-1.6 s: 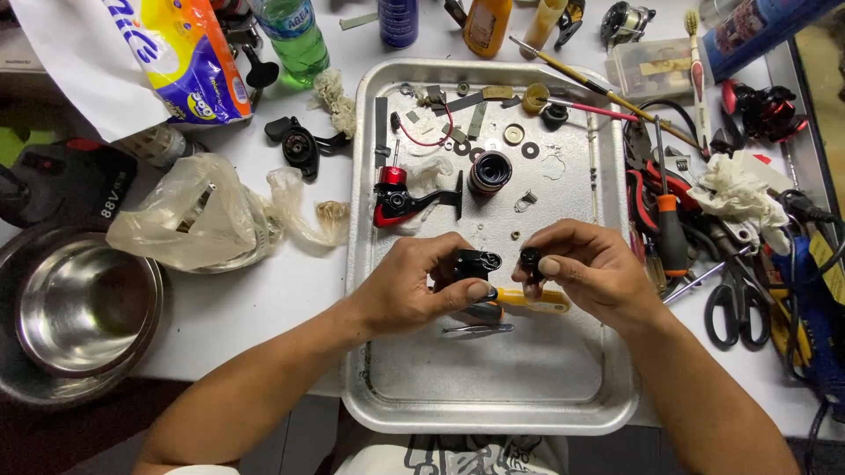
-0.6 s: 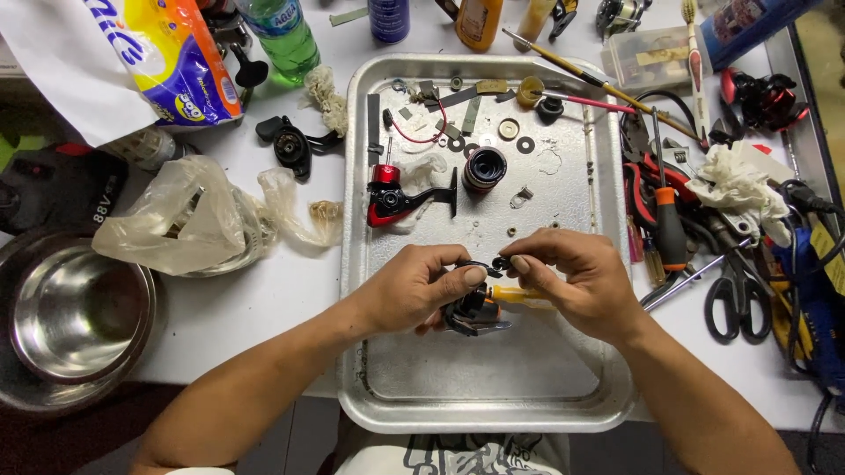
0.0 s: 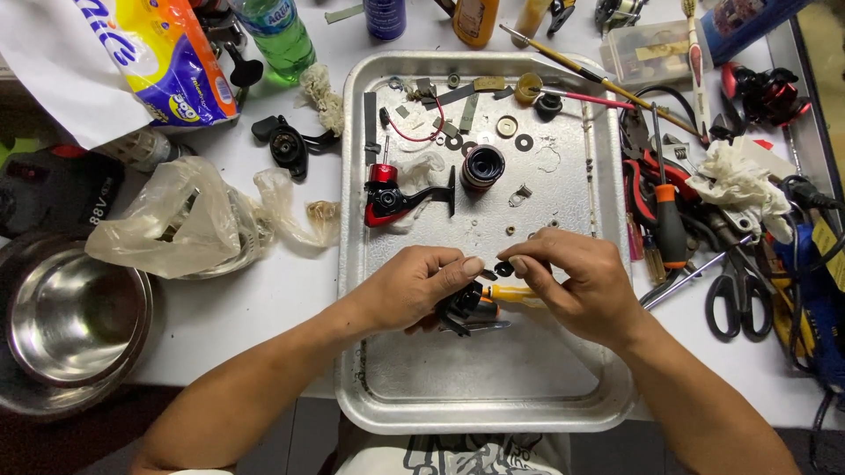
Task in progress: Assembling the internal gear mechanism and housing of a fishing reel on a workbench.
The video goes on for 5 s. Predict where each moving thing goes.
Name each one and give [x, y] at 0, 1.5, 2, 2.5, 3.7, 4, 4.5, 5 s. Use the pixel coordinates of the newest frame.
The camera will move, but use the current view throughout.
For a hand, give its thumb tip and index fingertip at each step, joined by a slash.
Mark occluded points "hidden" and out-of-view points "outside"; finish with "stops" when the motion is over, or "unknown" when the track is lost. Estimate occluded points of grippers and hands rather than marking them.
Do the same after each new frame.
black reel rotor: [461, 301] [458, 319] [457, 314] [458, 318] [459, 311] [460, 307] [466, 279] [473, 284]
small black bail arm: [503, 268] [511, 297] [508, 296] [505, 297] [498, 292] [492, 286] [500, 272] [503, 278]
left hand: [480, 261]/[461, 302] [482, 271]/[457, 327] [491, 256]/[463, 321] [487, 271]/[455, 327] [485, 262]/[460, 316] [479, 263]/[458, 308] [487, 294]/[471, 278] [493, 302]/[499, 258]
right hand: [518, 254]/[502, 257] [520, 265]/[509, 283] [514, 276]/[509, 289] [507, 279]/[505, 291] [506, 281]/[501, 282] [508, 284]/[498, 282] [518, 275]/[508, 273] [520, 281]/[514, 274]

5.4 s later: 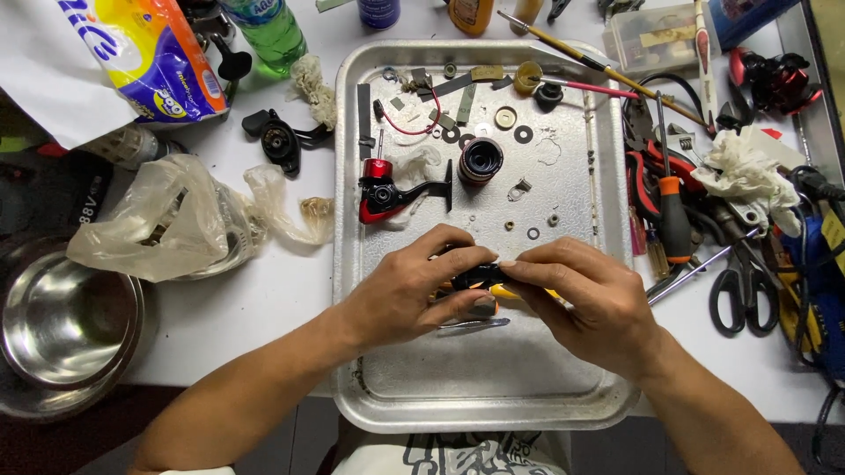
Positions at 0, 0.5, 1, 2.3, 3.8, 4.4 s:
black reel rotor: [470, 278] [466, 286] [465, 278] [469, 278] [475, 297] [472, 290]
left hand: [484, 295]/[493, 254] [487, 306]/[502, 272] [485, 295]/[495, 258] [484, 294]/[492, 254] [492, 312]/[502, 274] [488, 304]/[494, 266]

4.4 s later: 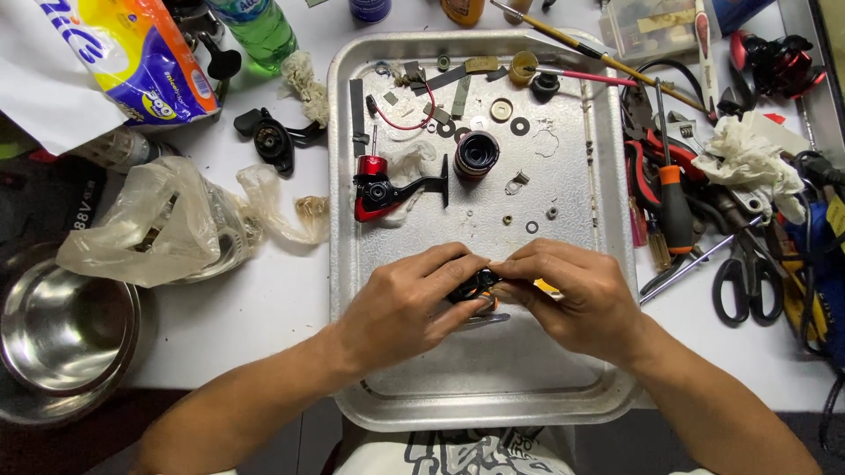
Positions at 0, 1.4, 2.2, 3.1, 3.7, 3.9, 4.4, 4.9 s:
black reel rotor: [469, 286] [466, 282] [465, 283] [466, 289] [462, 284] [461, 280] [458, 276] [455, 270]
left hand: [485, 300]/[491, 261] [486, 295]/[488, 256] [485, 294]/[484, 257] [485, 300]/[485, 263] [485, 300]/[489, 259] [484, 297]/[491, 258] [486, 297]/[492, 257] [475, 280]/[495, 247]

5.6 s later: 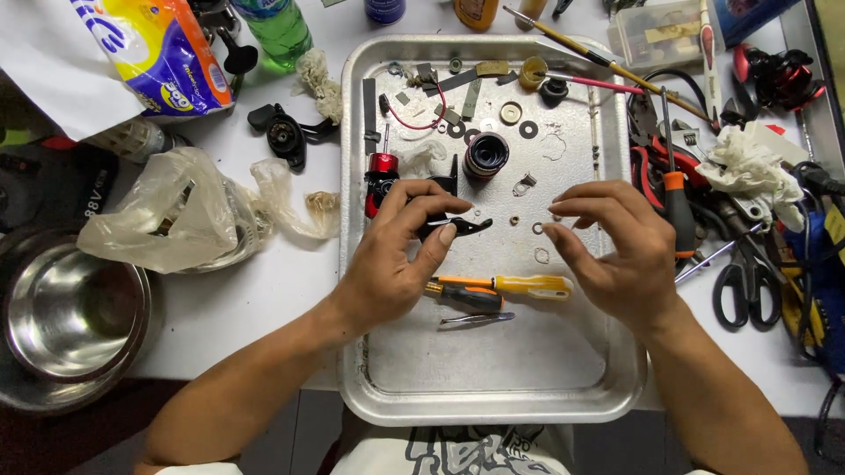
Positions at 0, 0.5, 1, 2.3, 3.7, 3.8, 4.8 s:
small black bail arm: [473, 227] [464, 218] [465, 222] [472, 232] [479, 246] stops
left hand: [447, 229]/[466, 205] [436, 223]/[456, 199] [440, 225]/[462, 201] [445, 231]/[467, 204] [467, 256]/[475, 217] stops
right hand: [546, 223]/[554, 207] [653, 153]/[648, 139] [596, 151]/[613, 131] [593, 149]/[601, 137] [483, 264]/[486, 253] [484, 261]/[487, 252] [484, 254]/[491, 244]

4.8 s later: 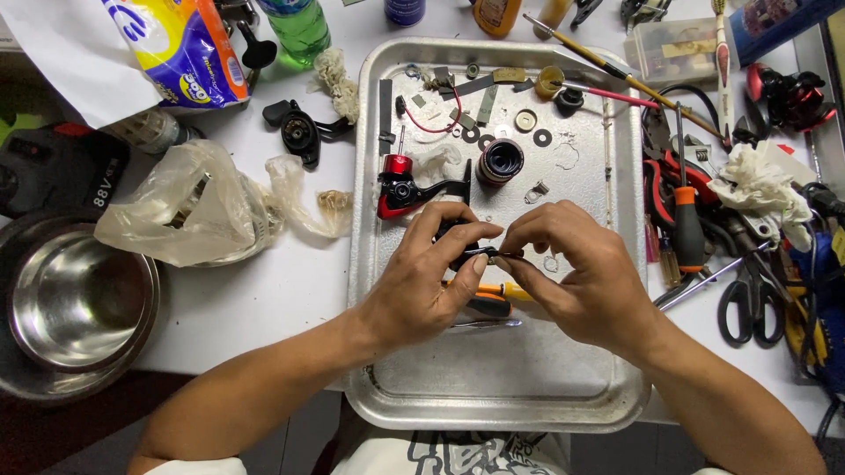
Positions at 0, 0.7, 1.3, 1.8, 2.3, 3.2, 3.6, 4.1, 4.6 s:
black reel rotor: [458, 245] [453, 235] [443, 217] [443, 220] [438, 218] [439, 221] [437, 222] [433, 214] [417, 198]
small black bail arm: [502, 253] [489, 235] [477, 216] [479, 219] [475, 218] [476, 221] [477, 220] [472, 212] [455, 195]
long screwdriver with black and orange handle: [685, 201] [685, 201] [685, 201] [687, 205] [666, 226] [587, 261] [599, 260] [596, 271] [579, 268]
left hand: [480, 263]/[496, 226] [467, 234]/[488, 216] [450, 218]/[474, 200] [452, 222]/[476, 201] [450, 218]/[472, 200] [454, 223]/[472, 203] [454, 225]/[469, 201] [452, 224]/[460, 191] [439, 209]/[442, 173]
right hand: [500, 261]/[508, 252] [541, 229]/[552, 238] [724, 167]/[726, 168] [679, 206]/[713, 227] [697, 238]/[713, 192] [604, 261]/[602, 231] [604, 260]/[602, 231] [593, 271]/[600, 248] [574, 281]/[607, 275]

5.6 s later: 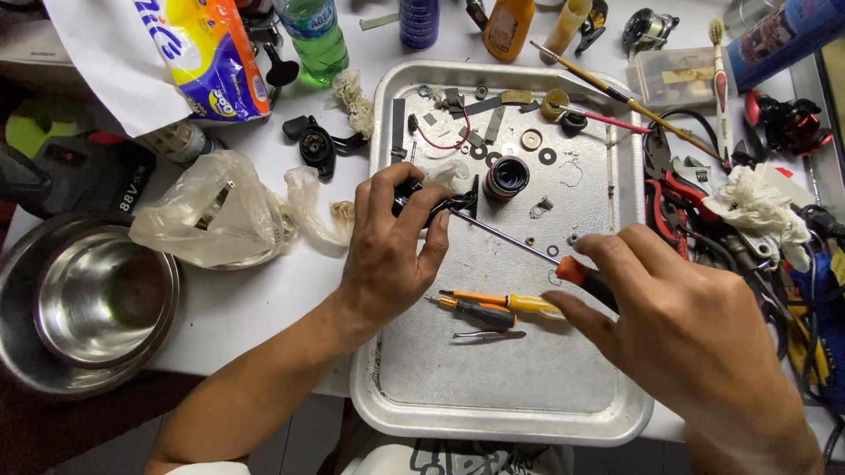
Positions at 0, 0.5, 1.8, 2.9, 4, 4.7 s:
right hand: [549, 295]/[583, 266] [562, 263]/[602, 281] [565, 263]/[602, 278] [554, 276]/[583, 281] [561, 275]/[597, 295] [566, 295]/[594, 294]

